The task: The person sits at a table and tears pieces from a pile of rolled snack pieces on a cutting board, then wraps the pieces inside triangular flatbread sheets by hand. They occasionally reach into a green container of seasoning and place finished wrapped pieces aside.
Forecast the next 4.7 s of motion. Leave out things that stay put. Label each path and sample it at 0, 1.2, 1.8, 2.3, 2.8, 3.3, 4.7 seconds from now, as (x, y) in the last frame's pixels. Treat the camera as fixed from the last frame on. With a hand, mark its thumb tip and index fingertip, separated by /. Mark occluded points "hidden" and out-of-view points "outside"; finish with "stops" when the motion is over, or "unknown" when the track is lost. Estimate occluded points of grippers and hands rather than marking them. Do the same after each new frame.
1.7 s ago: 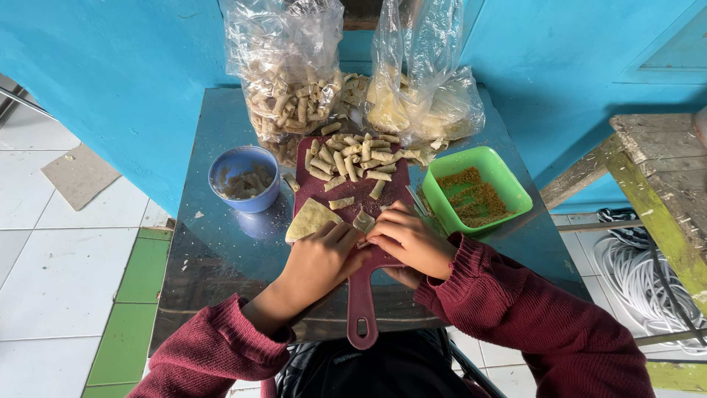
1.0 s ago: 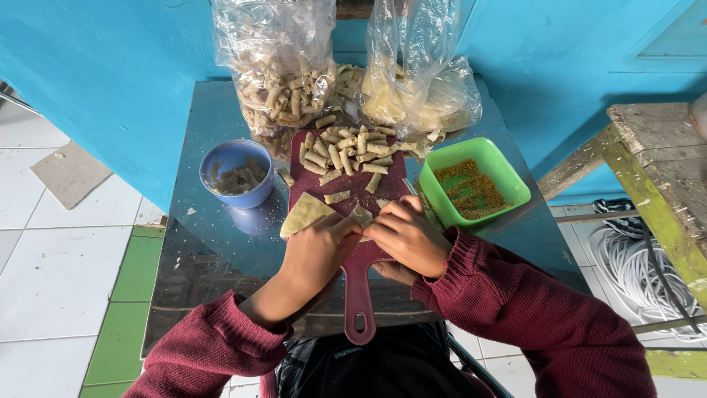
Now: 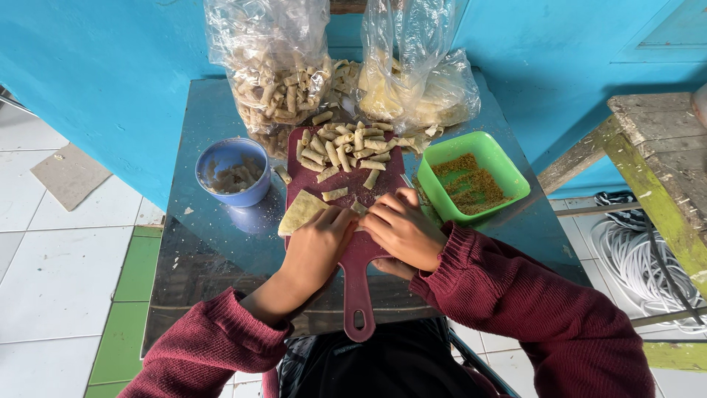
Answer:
stack of triangular pastry wrappers: (303, 212) (303, 212) (303, 212) (317, 218) stops
left hand: (355, 227)/(351, 219) (347, 239)/(344, 208) (332, 223)/(335, 205) (307, 217)/(307, 202) (326, 223)/(315, 218) (316, 218)/(305, 214) (308, 207)/(290, 181)
right hand: (370, 241)/(370, 226) (373, 235)/(360, 213) (366, 225)/(356, 204) (375, 204)/(372, 194) (387, 191)/(377, 164) (393, 224)/(382, 210) (358, 260)/(347, 231)

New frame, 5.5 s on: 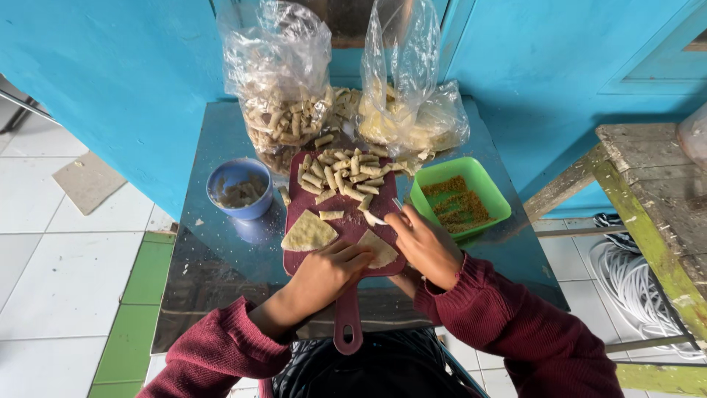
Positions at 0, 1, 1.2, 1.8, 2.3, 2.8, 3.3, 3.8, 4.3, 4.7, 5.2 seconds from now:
triangular pastry wrapper: (377, 250) (375, 248) (376, 249) (376, 251) (373, 251) (368, 251) (370, 250) (364, 253) stops
left hand: (365, 271)/(370, 259) (361, 272)/(369, 257) (361, 272)/(368, 257) (358, 266)/(361, 250) (358, 256)/(348, 249) (350, 254)/(348, 247) (353, 256)/(348, 244) (365, 269)/(352, 237) (366, 264)/(349, 235) stops
right hand: (401, 236)/(393, 221) (397, 243)/(382, 222) (399, 246)/(386, 221) (402, 238)/(393, 214) (436, 209)/(437, 205) (443, 221)/(426, 202) (446, 207)/(445, 205) (370, 250)/(375, 248) (368, 255)/(366, 253) (371, 255)/(370, 251) (375, 255)/(380, 250)

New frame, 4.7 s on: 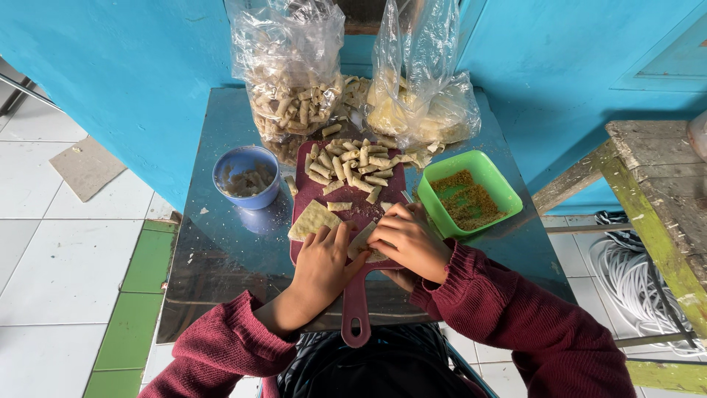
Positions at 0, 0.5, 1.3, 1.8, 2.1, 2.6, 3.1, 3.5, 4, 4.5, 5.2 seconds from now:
triangular pastry wrapper: (363, 242) (368, 243) (373, 242) (371, 239) (371, 238) (371, 236) (371, 235) (370, 231) (371, 231) (369, 232) (364, 225)
left hand: (367, 254)/(353, 227) (367, 254)/(355, 227) (370, 256)/(368, 247) (369, 257)/(364, 243) (363, 264)/(366, 246) (362, 253)/(364, 244) (365, 252)/(361, 243) (365, 247)/(363, 240) (364, 248)/(362, 238) (355, 247)/(361, 234) (320, 229)/(328, 206)
right hand: (375, 247)/(374, 244) (380, 248)/(385, 243) (388, 246)/(393, 238) (385, 257)/(375, 249) (376, 269)/(375, 254) (378, 252)/(380, 249) (377, 254)/(376, 246) (377, 272)/(377, 244) (381, 263)/(379, 244) (377, 257)/(378, 236) (382, 246)/(371, 216)

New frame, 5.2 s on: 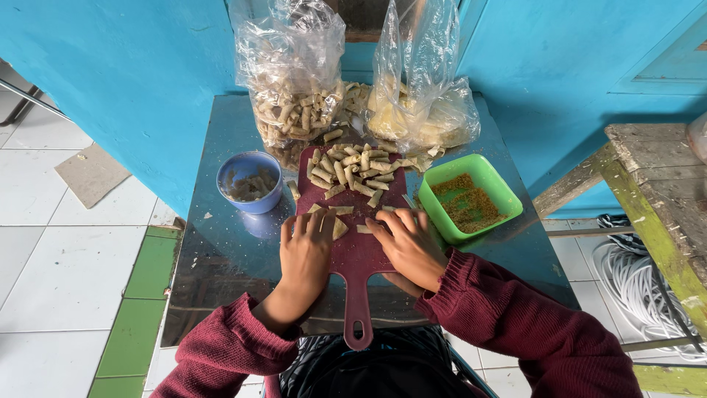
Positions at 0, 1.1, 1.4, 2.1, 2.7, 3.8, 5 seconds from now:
triangular pastry wrapper: (366, 229) (351, 203) stops
white plastic spoon: (397, 216) (397, 216) (397, 216) (394, 217) (392, 219) (380, 227) (394, 220)
left hand: (322, 233)/(330, 210) (330, 230)/(324, 228) (329, 230)/(324, 226) (294, 194)/(287, 197) (367, 272)/(376, 257) stops
right hand: (383, 250)/(373, 220) (351, 240)/(348, 231) (359, 247)/(341, 237) (374, 230)/(354, 216) (404, 225)/(399, 212) (388, 244)/(375, 220) (403, 239)/(396, 226)

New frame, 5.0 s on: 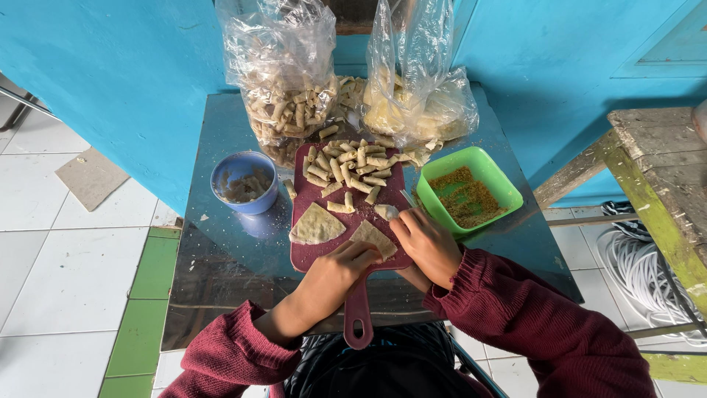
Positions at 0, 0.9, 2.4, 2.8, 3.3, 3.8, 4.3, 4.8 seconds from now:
left hand: (367, 272)/(379, 258) (361, 253)/(341, 240) (360, 250)/(340, 240) (362, 248)/(346, 238) (359, 245)/(349, 238) (363, 250)/(351, 234) (370, 254)/(350, 234) (371, 253)/(351, 233)
right hand: (403, 233)/(396, 221) (452, 208)/(466, 208) (438, 215)/(427, 190) (435, 207)/(427, 191) (446, 197)/(446, 196) (451, 185)/(457, 184) (371, 245)/(370, 240) (377, 245)/(371, 241)

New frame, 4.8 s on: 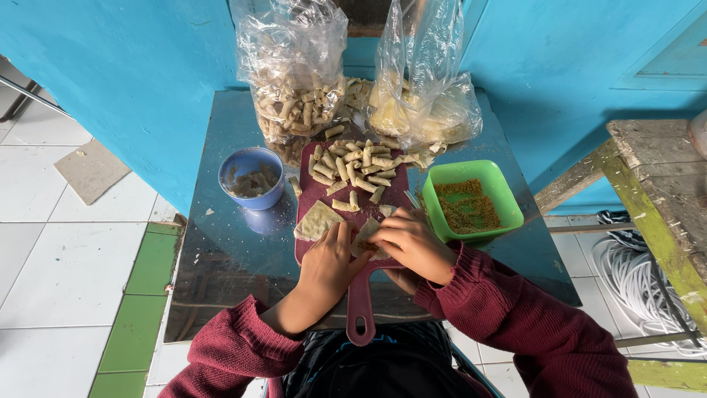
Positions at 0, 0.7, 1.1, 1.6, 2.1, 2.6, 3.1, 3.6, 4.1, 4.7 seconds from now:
left hand: (372, 253)/(352, 233) (373, 253)/(353, 234) (376, 253)/(357, 230) (370, 242)/(359, 230) (376, 249)/(367, 240) (377, 248)/(369, 236) (376, 248)/(367, 238) (377, 250)/(374, 237) (367, 264)/(368, 250) (368, 254)/(367, 247)
right hand: (378, 245)/(372, 241) (380, 244)/(374, 240) (382, 247)/(382, 240) (405, 238)/(405, 235) (399, 240)/(405, 232) (390, 245)/(384, 237) (394, 247)/(385, 227) (393, 246)/(382, 230) (393, 262)/(385, 254) (384, 253)/(383, 249)

